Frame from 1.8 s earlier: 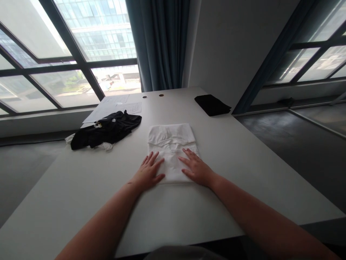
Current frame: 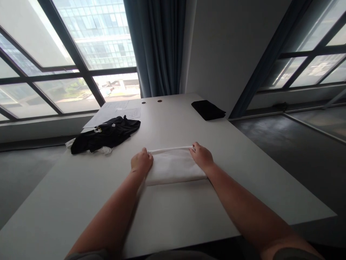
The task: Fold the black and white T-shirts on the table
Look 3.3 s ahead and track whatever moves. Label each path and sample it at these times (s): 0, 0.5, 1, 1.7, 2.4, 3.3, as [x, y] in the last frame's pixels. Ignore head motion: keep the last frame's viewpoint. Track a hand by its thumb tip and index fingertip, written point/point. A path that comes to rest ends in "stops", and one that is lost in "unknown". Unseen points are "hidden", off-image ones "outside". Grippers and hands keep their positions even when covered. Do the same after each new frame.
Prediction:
white T-shirt: [174, 165] [171, 167] [173, 167] [172, 168] [169, 168] [170, 185]
left hand: [149, 153]/[148, 153] [163, 156]/[165, 150] [155, 152]/[155, 154] [152, 151]/[150, 153] [149, 149]/[146, 151] [166, 160]/[162, 161]
right hand: [192, 148]/[192, 146] [176, 157]/[174, 150] [189, 152]/[189, 152] [189, 150]/[189, 152] [175, 160]/[174, 152] [182, 156]/[183, 154]

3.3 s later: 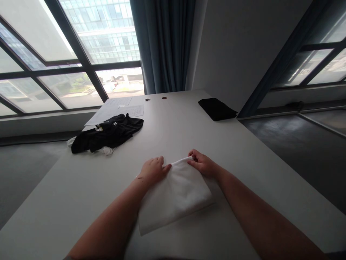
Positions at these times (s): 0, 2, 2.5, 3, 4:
white T-shirt: [174, 195] [216, 102] [219, 104] stops
left hand: [170, 165]/[165, 165] [166, 161]/[168, 163] [165, 160]/[168, 162] [165, 159]/[167, 160] [116, 139]/[108, 131]
right hand: [188, 161]/[189, 159] [224, 109]/[229, 104] [222, 114]/[227, 111] [209, 127]/[215, 122] [181, 175]/[178, 163]

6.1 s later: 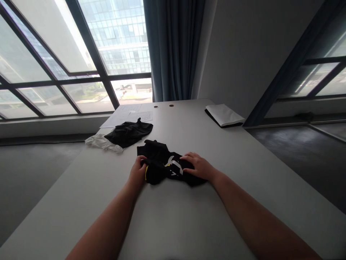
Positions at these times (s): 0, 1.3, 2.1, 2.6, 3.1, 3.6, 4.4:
black T-shirt with white and yellow print: [168, 165] [167, 161] [171, 163] [173, 165] [177, 168] [182, 158] [178, 159]
right hand: [184, 169]/[182, 164] [188, 164]/[187, 158] [203, 149]/[202, 147] [203, 152]/[200, 149] [210, 144]/[208, 143] [233, 144]/[236, 141] [186, 170]/[184, 171]

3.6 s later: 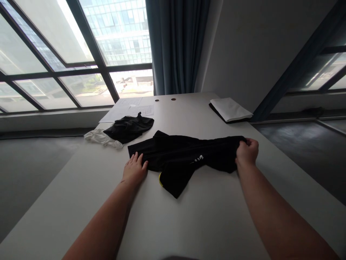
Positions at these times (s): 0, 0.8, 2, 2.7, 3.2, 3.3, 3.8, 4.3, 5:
black T-shirt with white and yellow print: [184, 155] [180, 156] [175, 158] [174, 156] [188, 179] [181, 177] [175, 172] [176, 172] [175, 175]
left hand: [146, 161]/[142, 154] [151, 161]/[153, 162] [153, 159]/[152, 159] [157, 172]/[155, 161] [153, 175]/[157, 167] [150, 167]/[153, 160] [151, 162]/[150, 149] [160, 166]/[162, 167] [162, 173]/[163, 171]
right hand: [239, 141]/[242, 138] [188, 168]/[186, 169] [198, 167]/[198, 166] [208, 166]/[199, 160] [220, 162]/[212, 156] [214, 154]/[212, 150] [207, 155]/[204, 144] [194, 158]/[187, 149] [194, 165]/[195, 164]

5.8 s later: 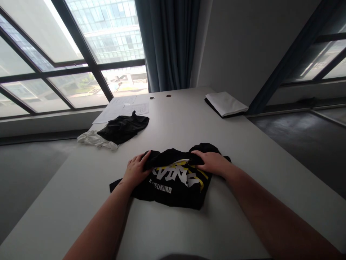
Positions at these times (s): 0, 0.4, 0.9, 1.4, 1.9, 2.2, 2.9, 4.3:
black T-shirt with white and yellow print: [173, 176] [164, 167] [161, 163] [163, 168] [174, 185] [176, 188] [183, 176] [182, 179]
left hand: [151, 167]/[151, 151] [142, 157]/[143, 158] [166, 184]/[173, 175] [151, 170]/[155, 163] [160, 185]/[164, 185] [149, 176]/[150, 166] [132, 157]/[129, 148] [152, 168]/[154, 160]
right hand: [196, 164]/[192, 153] [183, 150]/[178, 141] [175, 156]/[172, 152] [174, 160]/[171, 158] [175, 175]/[169, 170] [181, 178]/[174, 171] [207, 146]/[208, 143] [184, 162]/[180, 157]

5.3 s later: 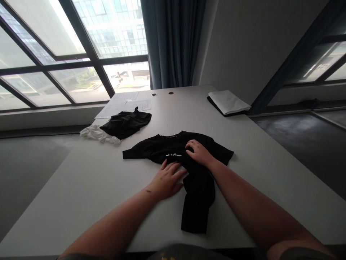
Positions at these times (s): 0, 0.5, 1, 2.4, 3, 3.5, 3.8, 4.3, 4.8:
black T-shirt with white and yellow print: [188, 166] [185, 170] [183, 169] [174, 162] [178, 166] [182, 167] [180, 169] stops
left hand: [180, 185]/[186, 171] [172, 170]/[176, 154] [165, 161]/[167, 161] [159, 166]/[160, 164] [159, 167]/[160, 171] [169, 178]/[172, 177] [157, 163]/[157, 169] [154, 160]/[154, 157] [147, 142]/[147, 142]
right hand: [187, 151]/[185, 149] [180, 163]/[178, 163] [180, 160]/[180, 162] [188, 155]/[188, 156] [199, 142]/[197, 143] [194, 148]/[192, 143] [197, 144]/[195, 140] [200, 141]/[197, 138] [202, 137]/[201, 134]

